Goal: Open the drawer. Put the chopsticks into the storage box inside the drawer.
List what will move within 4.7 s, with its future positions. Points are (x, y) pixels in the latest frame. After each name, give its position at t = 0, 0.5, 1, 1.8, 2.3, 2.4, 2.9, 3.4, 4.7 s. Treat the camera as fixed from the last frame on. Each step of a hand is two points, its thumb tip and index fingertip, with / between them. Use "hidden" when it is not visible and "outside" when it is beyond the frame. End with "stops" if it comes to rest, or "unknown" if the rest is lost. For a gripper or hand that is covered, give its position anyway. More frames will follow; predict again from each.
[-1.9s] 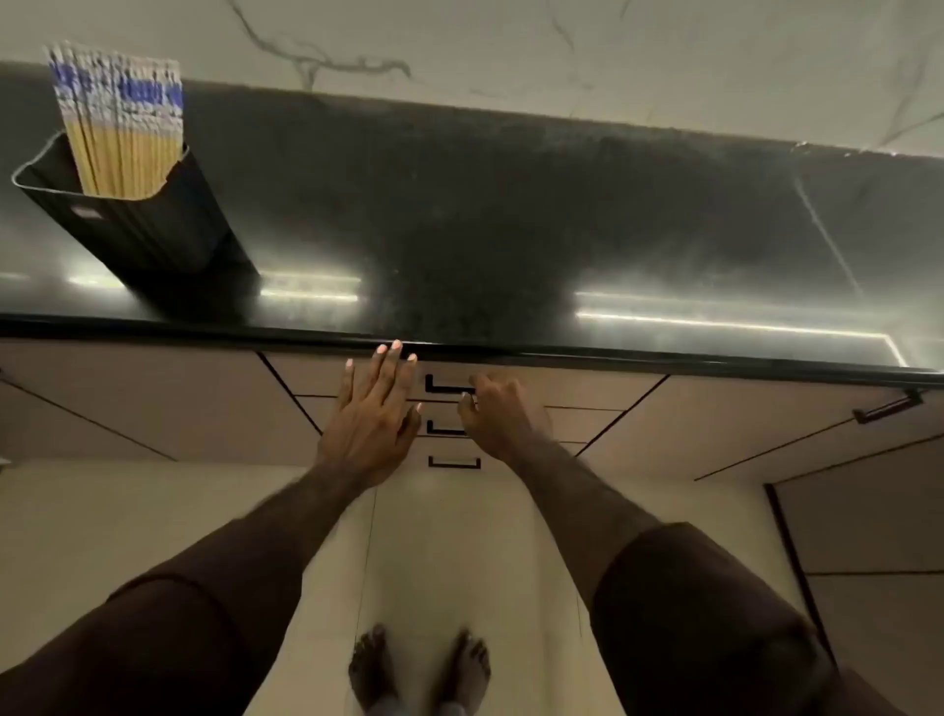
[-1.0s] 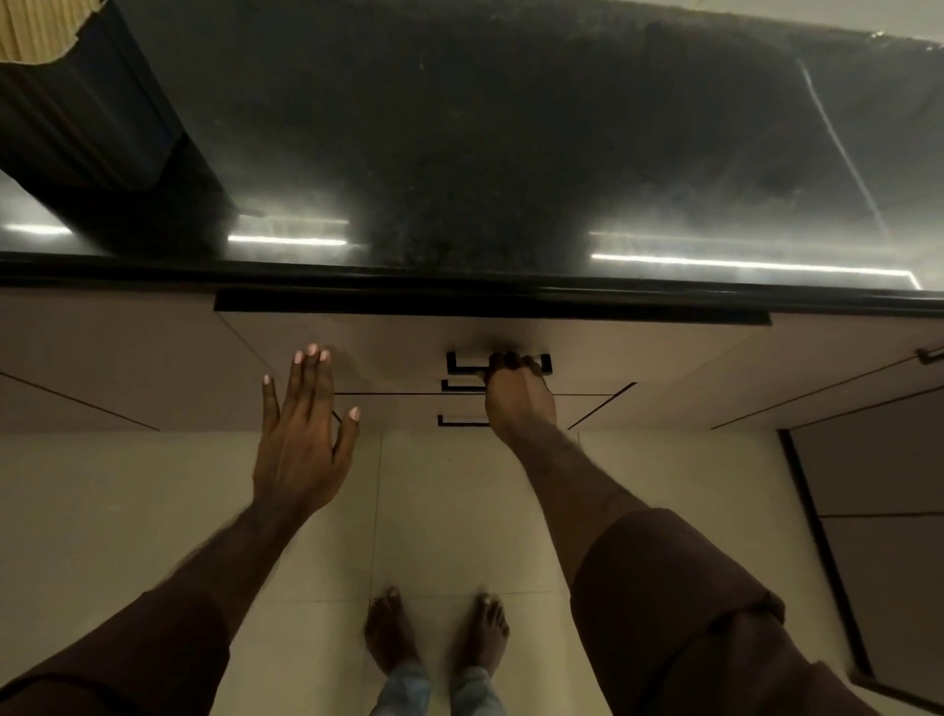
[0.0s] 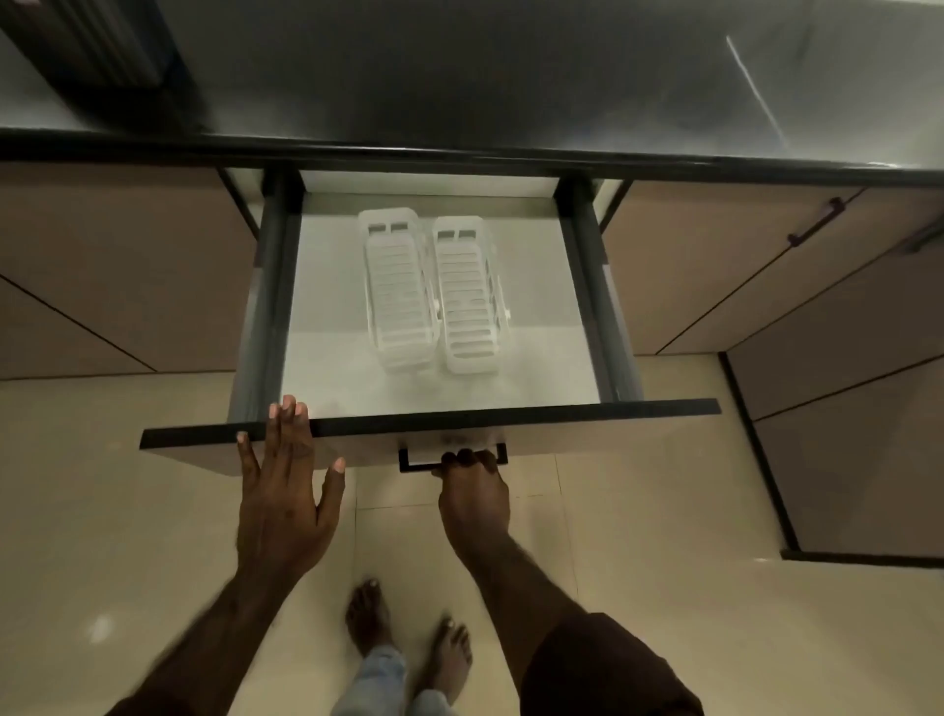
left hand: (338, 459)/(296, 403) (339, 495)/(306, 435) (291, 449)/(257, 371) outside outside outside outside outside outside
right hand: (443, 476)/(442, 460) (444, 501)/(450, 482) (400, 424)/(425, 415) outside outside outside outside outside outside

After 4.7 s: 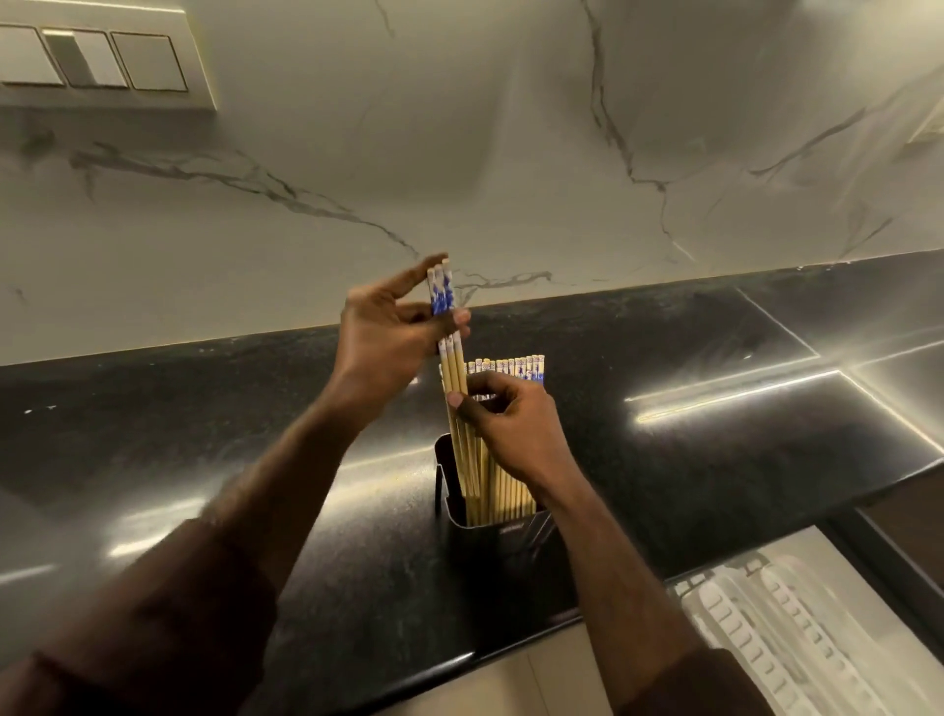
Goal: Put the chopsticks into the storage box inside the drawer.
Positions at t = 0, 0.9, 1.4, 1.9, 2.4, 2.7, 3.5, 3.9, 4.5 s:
bunch of blue-topped wooden chopsticks: (456, 381) (752, 535) outside outside (884, 710) (815, 688) (789, 693) (794, 692) outside
left hand: (463, 321)/(440, 256) (791, 412)/(745, 294) outside outside (857, 681)/(803, 629) (817, 683)/(761, 630) (801, 696)/(755, 637) (803, 692)/(754, 647) (829, 596)/(808, 556)
right hand: (455, 396)/(453, 383) (711, 648)/(671, 625) outside outside outside outside outside outside (861, 622)/(843, 593)

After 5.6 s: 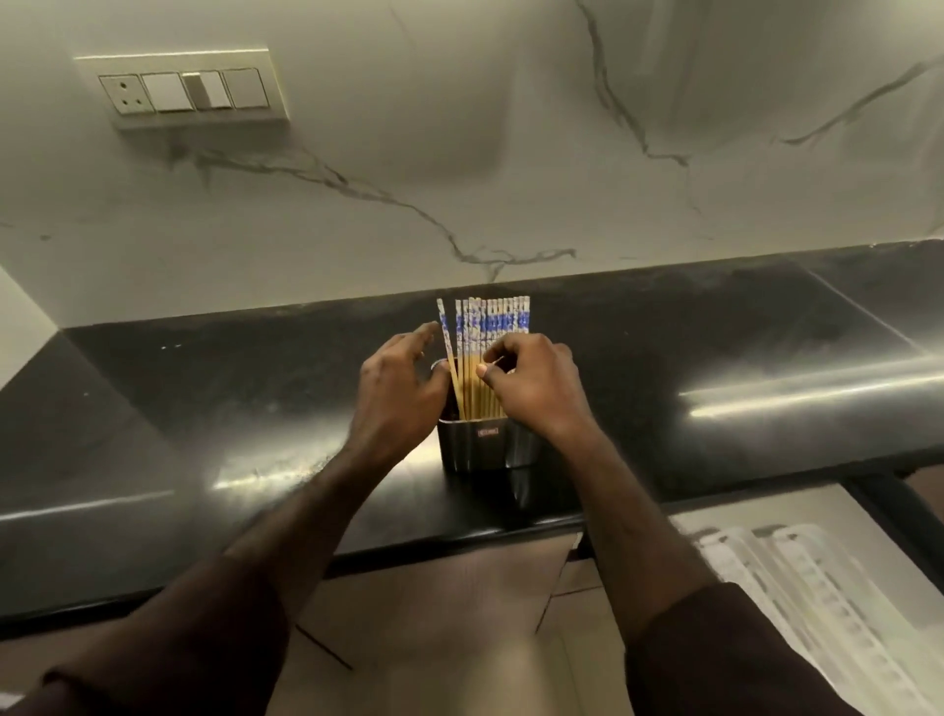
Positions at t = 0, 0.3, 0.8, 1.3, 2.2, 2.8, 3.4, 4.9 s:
bunch of blue-topped wooden chopsticks: (463, 384) (463, 384) (455, 364) (445, 360) (428, 284) (660, 540) outside (784, 630)
left hand: (446, 359)/(433, 313) (447, 337)/(437, 304) (452, 354)/(465, 324) (454, 338)/(456, 324) (426, 223)/(401, 127) (666, 438)/(654, 314) outside (806, 638)/(756, 573)
right hand: (478, 366)/(479, 354) (463, 353)/(464, 343) (459, 366)/(456, 345) (447, 369)/(445, 365) (458, 379)/(445, 355) (667, 682)/(640, 634) outside (835, 689)/(823, 686)

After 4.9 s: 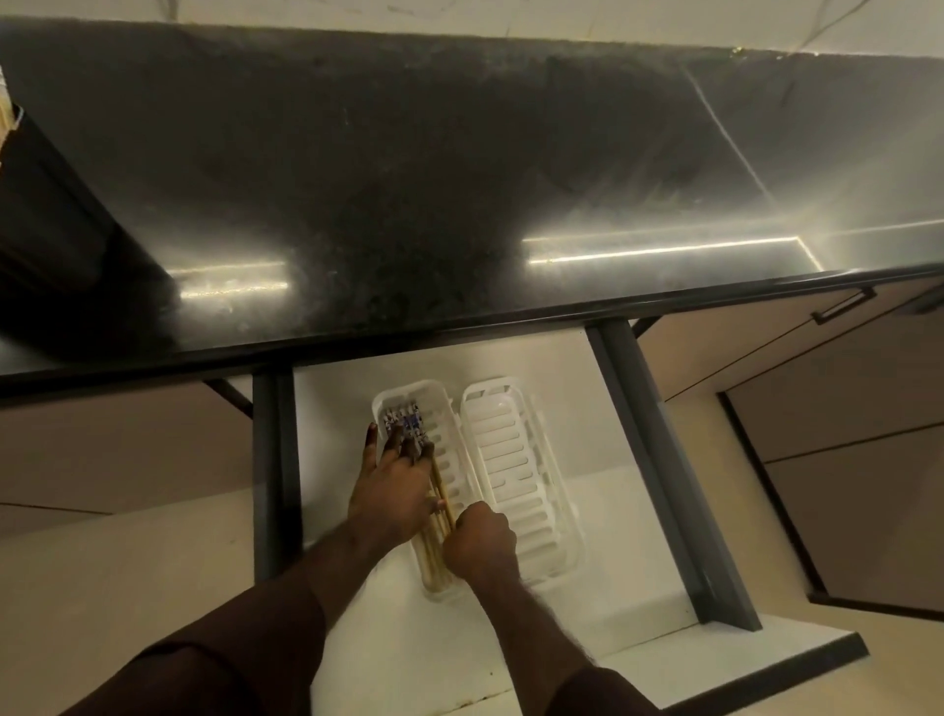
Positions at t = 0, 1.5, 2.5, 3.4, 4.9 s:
bunch of blue-topped wooden chopsticks: (434, 484) (431, 509) stops
left hand: (451, 491)/(431, 429) (431, 490)/(443, 412) outside outside outside
right hand: (459, 537)/(459, 532) (459, 486)/(466, 460) outside outside outside

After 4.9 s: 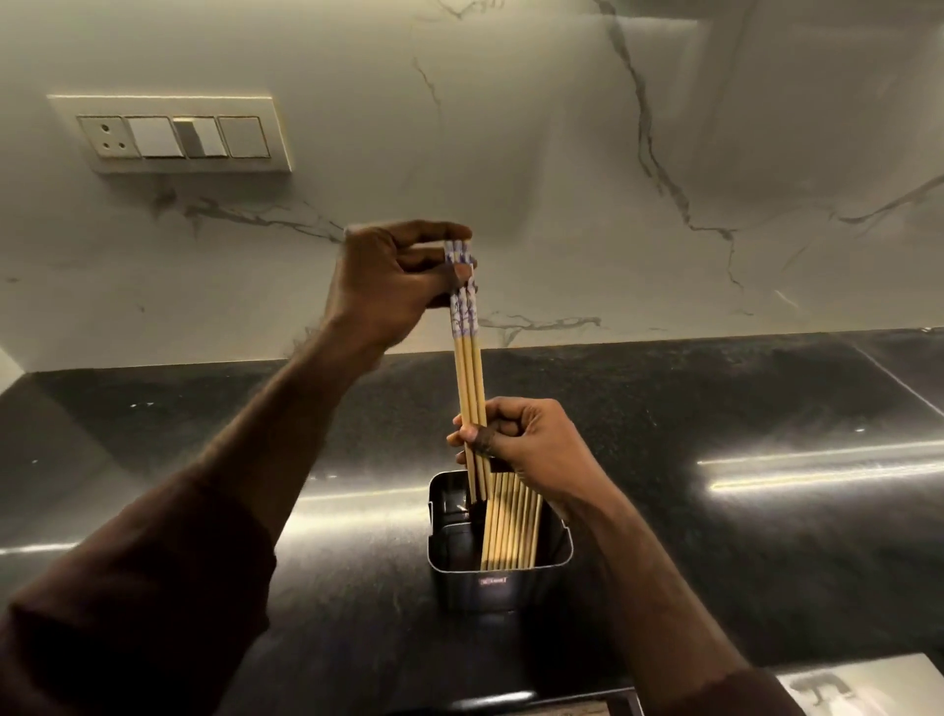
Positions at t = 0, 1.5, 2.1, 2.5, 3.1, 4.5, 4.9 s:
bunch of blue-topped wooden chopsticks: (469, 369) outside outside outside outside outside outside
left hand: (466, 276)/(467, 233) outside outside outside/(811, 696) outside outside outside
right hand: (470, 432)/(460, 419) outside outside outside outside outside outside

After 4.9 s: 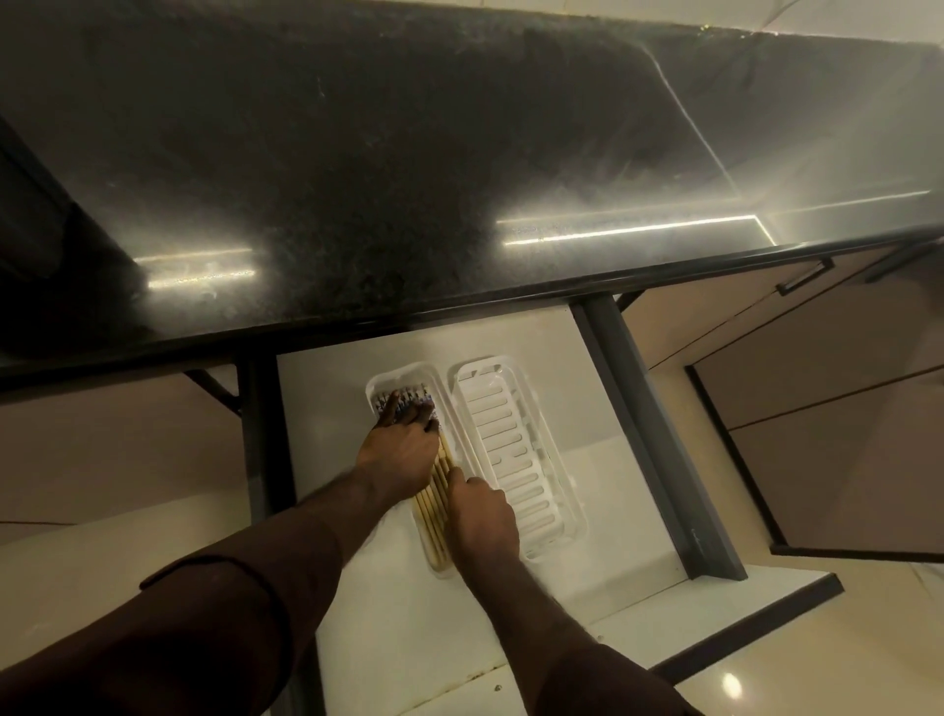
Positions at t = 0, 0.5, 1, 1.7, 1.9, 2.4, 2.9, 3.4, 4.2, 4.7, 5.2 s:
bunch of blue-topped wooden chopsticks: (441, 472) (444, 514) stops
bunch of blue-topped wooden chopsticks: outside outside outside outside outside outside outside outside hidden hidden (577, 542)
left hand: (424, 449)/(434, 412) (451, 442)/(460, 399) (306, 431)/(322, 332) outside outside outside outside outside unknown
right hand: (442, 501)/(451, 470) (497, 471)/(492, 445) (398, 434)/(400, 388) outside outside outside outside outside outside outside outside

